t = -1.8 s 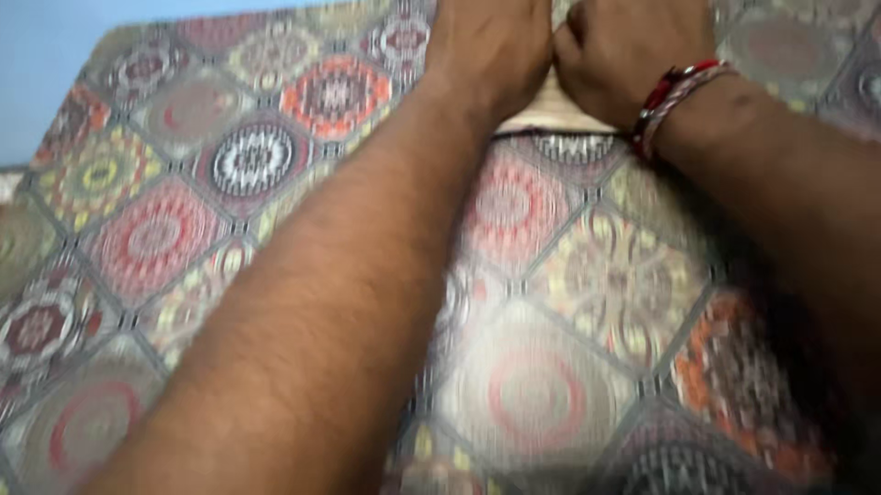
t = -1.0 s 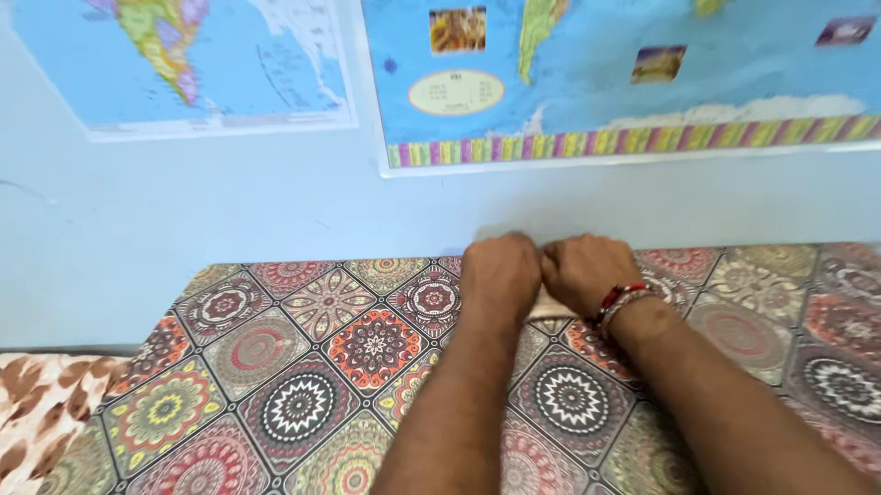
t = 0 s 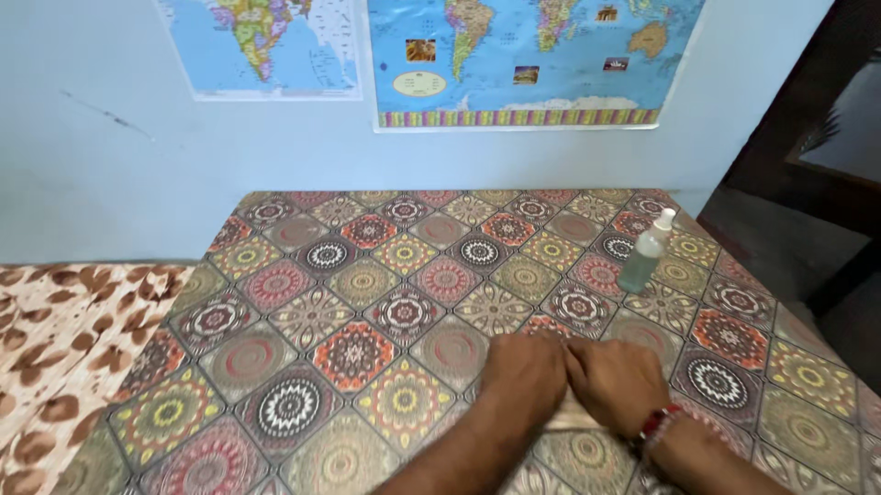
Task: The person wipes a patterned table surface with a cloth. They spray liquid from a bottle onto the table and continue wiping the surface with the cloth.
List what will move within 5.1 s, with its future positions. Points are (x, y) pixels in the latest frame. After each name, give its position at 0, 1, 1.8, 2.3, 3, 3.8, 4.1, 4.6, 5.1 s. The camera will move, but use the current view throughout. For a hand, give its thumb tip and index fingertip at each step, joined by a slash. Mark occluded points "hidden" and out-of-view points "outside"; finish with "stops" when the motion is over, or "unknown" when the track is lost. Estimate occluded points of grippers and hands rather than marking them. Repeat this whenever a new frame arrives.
beige striped cloth: (571, 410) (575, 304) (535, 210) (532, 209) (521, 283) outside (388, 443) (410, 235) (412, 210)
left hand: (552, 355)/(543, 357) (562, 259)/(555, 266) (535, 174)/(527, 180) (526, 181)/(520, 191) (511, 252)/(504, 260) (440, 428)/(424, 435) (384, 377)/(367, 385) (398, 200)/(388, 204) (401, 180)/(395, 190)
right hand: (564, 353)/(576, 368) (564, 254)/(584, 269) (541, 183)/(553, 189) (540, 184)/(544, 192) (527, 245)/(535, 255) (450, 420)/(467, 429) (392, 370)/(413, 385) (409, 199)/(423, 210) (416, 180)/(427, 190)

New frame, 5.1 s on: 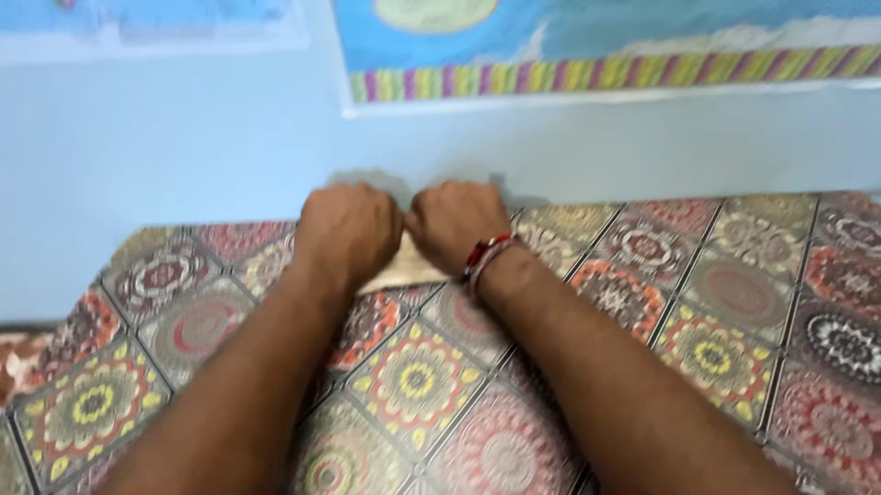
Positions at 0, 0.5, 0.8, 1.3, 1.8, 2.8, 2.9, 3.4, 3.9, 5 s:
beige striped cloth: (407, 264) (483, 256) (543, 256) (618, 340) outside outside outside outside outside outside
left hand: (385, 212)/(376, 228) (468, 208)/(456, 226) (530, 210)/(520, 225) (604, 287)/(587, 293) outside outside outside/(880, 360) (488, 483)/(408, 394) outside/(401, 474) outside
right hand: (412, 212)/(432, 225) (491, 209)/(508, 220) (571, 213)/(575, 230) (651, 291)/(651, 298) outside outside outside outside outside outside

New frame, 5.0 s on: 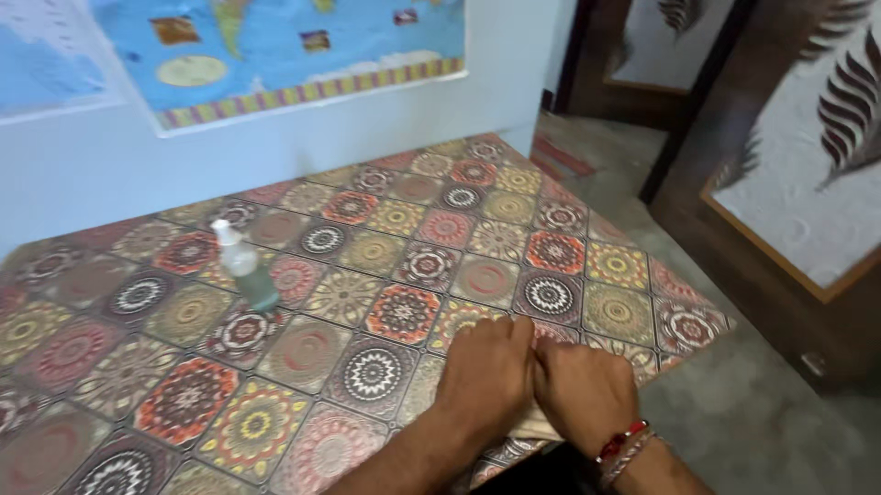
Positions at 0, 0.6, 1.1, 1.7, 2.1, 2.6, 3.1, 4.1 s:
beige striped cloth: (535, 419) (601, 360) (645, 303) (644, 298) (571, 340) (461, 399) (518, 307) (564, 222)
left hand: (534, 348)/(523, 343) (601, 300)/(597, 289) (648, 256)/(638, 243) (644, 245)/(635, 241) (568, 294)/(559, 285) (456, 335)/(449, 334) (511, 255)/(508, 247) (559, 186)/(550, 183)
right hand: (535, 354)/(546, 364) (609, 311)/(618, 323) (646, 262)/(661, 275) (655, 262)/(661, 265) (572, 299)/(583, 301) (462, 345)/(476, 353) (520, 263)/(536, 276) (565, 187)/(578, 205)

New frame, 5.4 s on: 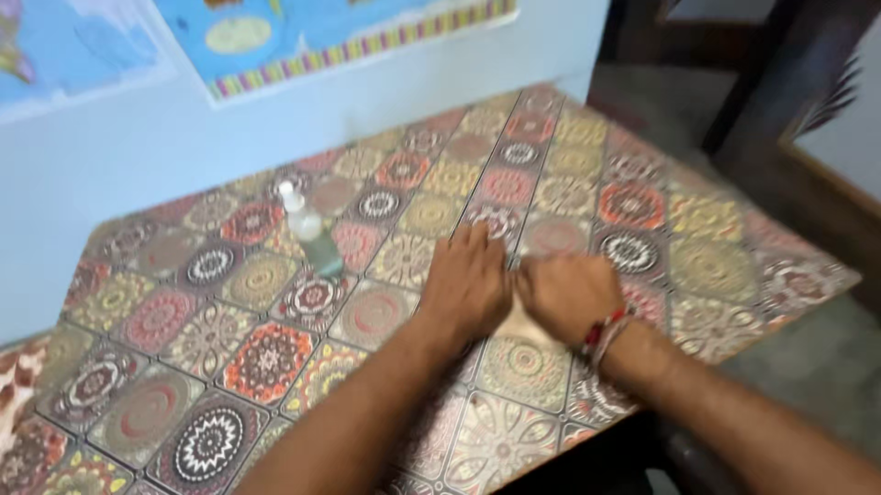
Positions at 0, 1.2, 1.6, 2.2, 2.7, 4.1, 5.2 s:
beige striped cloth: (518, 319) hidden (512, 137) (500, 130) (514, 124) (440, 202) (549, 347)

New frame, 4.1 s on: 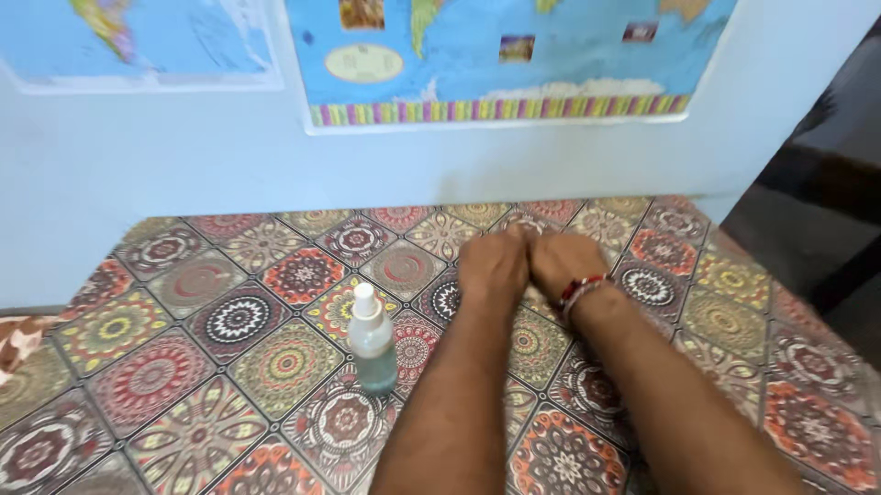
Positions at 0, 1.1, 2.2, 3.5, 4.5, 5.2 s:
beige striped cloth: (531, 296) outside (632, 332) (611, 291) outside (824, 369)
left hand: (517, 237)/(503, 246) outside (596, 364)/(582, 345) (563, 314)/(570, 304) (546, 317)/(547, 309) (553, 320)/(554, 308)
right hand: (532, 242)/(540, 250) (741, 454)/outside (622, 243)/(628, 280) (630, 194)/(607, 226) outside (821, 278)/(809, 304)

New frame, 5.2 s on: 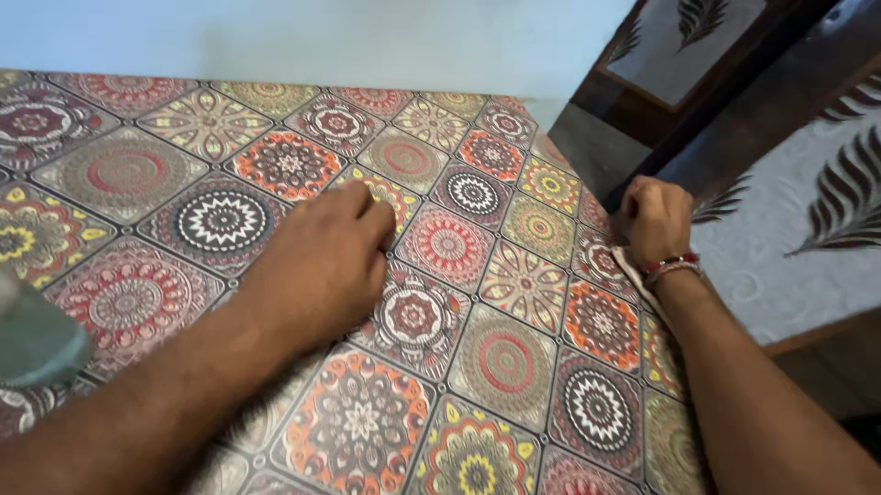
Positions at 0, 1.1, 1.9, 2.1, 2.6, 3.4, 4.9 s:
beige striped cloth: (635, 272) (540, 148) (444, 143) (450, 170) (470, 256) (524, 494) (656, 304)
left hand: (375, 249)/(377, 233) (403, 275)/(399, 245) (402, 270)/(394, 233) (385, 236)/(375, 204) (322, 161)/(290, 164) (390, 229)/(358, 171) (398, 235)/(367, 177)
right hand: (643, 186)/(629, 212) (536, 77)/(542, 90) (441, 93)/(444, 104) (368, 89)/(377, 104) (298, 170)/(314, 168) outside/(532, 490) (644, 268)/(647, 280)

